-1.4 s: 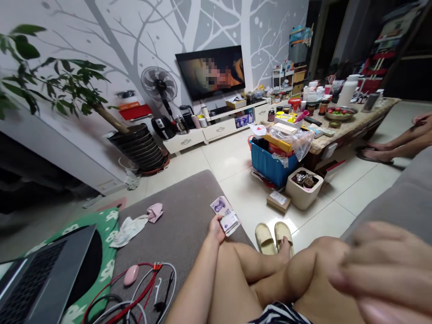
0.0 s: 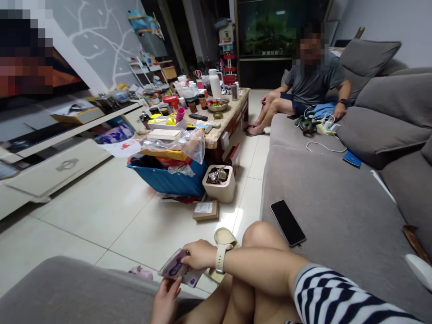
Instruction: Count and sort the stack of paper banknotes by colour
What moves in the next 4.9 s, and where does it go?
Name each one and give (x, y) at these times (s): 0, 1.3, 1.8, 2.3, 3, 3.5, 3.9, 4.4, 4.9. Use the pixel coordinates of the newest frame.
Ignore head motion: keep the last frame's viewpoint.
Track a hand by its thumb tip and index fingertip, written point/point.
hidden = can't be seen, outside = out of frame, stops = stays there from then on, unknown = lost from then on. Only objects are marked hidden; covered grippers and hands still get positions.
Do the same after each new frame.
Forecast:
stack of purple banknotes: (180, 267) (171, 266) (171, 269) (172, 268) (172, 265) (171, 268) (173, 277) (172, 277) (176, 276)
left hand: (182, 276)/(176, 276) (168, 272)/(170, 267) (167, 272)/(173, 266) (170, 270)/(175, 267) (172, 271)/(178, 267) (169, 273)/(174, 269) (168, 278)/(174, 275) (169, 276)/(177, 274) (176, 274)/(180, 273)
right hand: (181, 263)/(181, 260) (175, 260)/(173, 262) (174, 263)/(173, 265) (174, 260)/(172, 261) (173, 254)/(178, 259) unknown

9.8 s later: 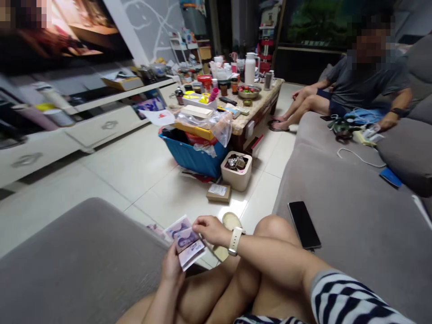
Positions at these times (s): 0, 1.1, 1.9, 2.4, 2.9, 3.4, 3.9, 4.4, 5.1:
left hand: (183, 237)/(185, 233) (190, 243)/(193, 239) (182, 241)/(189, 240) (187, 241)/(191, 240) (184, 240)/(193, 237) (181, 239)/(190, 237) (180, 239)/(190, 237) (183, 240)/(192, 237) (186, 241)/(193, 238)
right hand: (193, 229)/(194, 232) (196, 231)/(201, 235) (194, 231)/(199, 236) (195, 229)/(203, 234) (198, 228)/(203, 235) (194, 231)/(199, 237) (194, 231)/(199, 235) stops

